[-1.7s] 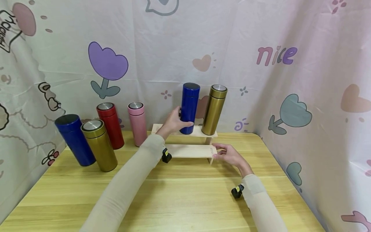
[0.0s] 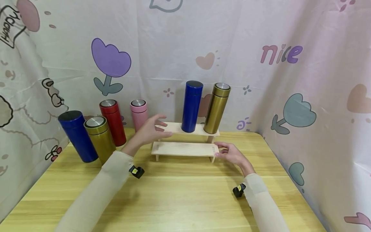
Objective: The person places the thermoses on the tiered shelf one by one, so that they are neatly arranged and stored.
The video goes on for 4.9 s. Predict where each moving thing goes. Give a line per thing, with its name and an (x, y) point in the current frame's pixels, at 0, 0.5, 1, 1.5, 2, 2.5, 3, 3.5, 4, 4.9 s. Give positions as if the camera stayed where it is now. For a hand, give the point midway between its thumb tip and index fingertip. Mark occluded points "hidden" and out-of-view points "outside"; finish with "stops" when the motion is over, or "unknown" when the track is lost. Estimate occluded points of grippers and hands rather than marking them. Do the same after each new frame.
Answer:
left hand: (165, 125) (155, 134) (146, 140) (140, 149) (129, 155) (114, 159) (96, 156) (92, 156) (93, 154) (99, 154)

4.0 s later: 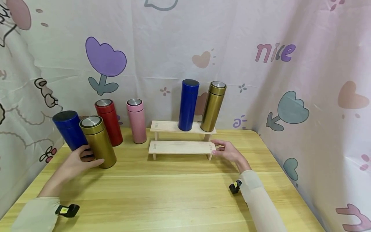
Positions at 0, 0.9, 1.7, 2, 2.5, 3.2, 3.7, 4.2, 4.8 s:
gold thermos: (98, 142) (98, 142) (99, 142) (99, 141) (96, 141) (101, 139) (106, 137) (111, 134) (116, 132)
left hand: (89, 154) (95, 155) (96, 156) (95, 156) (93, 155) (100, 154) (104, 152) (109, 148) (115, 147)

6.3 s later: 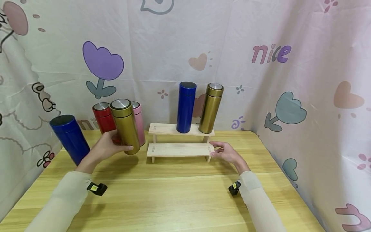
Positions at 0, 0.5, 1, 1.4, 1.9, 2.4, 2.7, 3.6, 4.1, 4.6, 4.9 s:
gold thermos: (126, 127) (130, 125) (134, 123) (136, 121) (138, 119) (138, 117) (139, 115) (147, 111) (152, 109) (155, 108) (156, 108)
left hand: (125, 141) (128, 139) (132, 137) (135, 136) (137, 133) (137, 132) (138, 129) (146, 125) (148, 123) (150, 122) (150, 120)

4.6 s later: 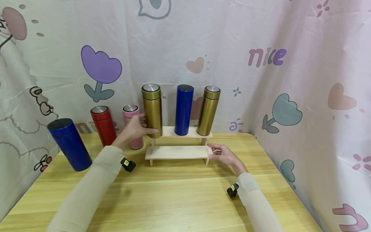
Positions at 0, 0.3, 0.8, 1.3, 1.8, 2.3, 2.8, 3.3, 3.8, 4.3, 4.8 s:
left hand: (148, 124) (148, 123) (151, 121) (153, 121) (153, 121) (152, 122) (152, 122) (145, 127) (131, 135) (126, 141) (126, 140)

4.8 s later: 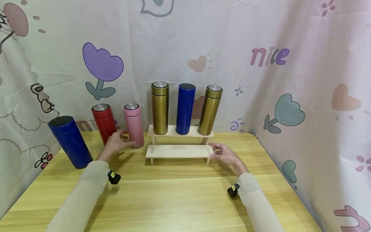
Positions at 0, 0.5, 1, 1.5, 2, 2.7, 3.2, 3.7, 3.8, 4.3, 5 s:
left hand: (126, 138) (127, 136) (130, 135) (131, 134) (131, 134) (131, 133) (131, 133) (131, 134) (131, 134) (128, 133) (136, 139)

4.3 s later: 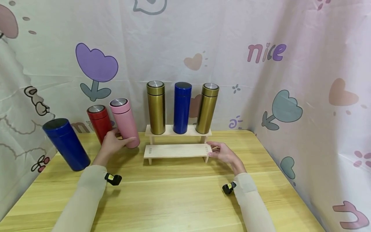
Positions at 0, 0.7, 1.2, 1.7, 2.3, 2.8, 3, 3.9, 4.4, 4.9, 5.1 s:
pink thermos: (125, 123) (132, 127) (143, 132) (144, 132) (149, 134) (158, 135) (162, 134) (184, 131) (191, 129) (202, 129) (204, 130)
left hand: (125, 134) (133, 140) (142, 145) (144, 145) (148, 146) (156, 148) (160, 147) (181, 144) (188, 142) (197, 141) (199, 140)

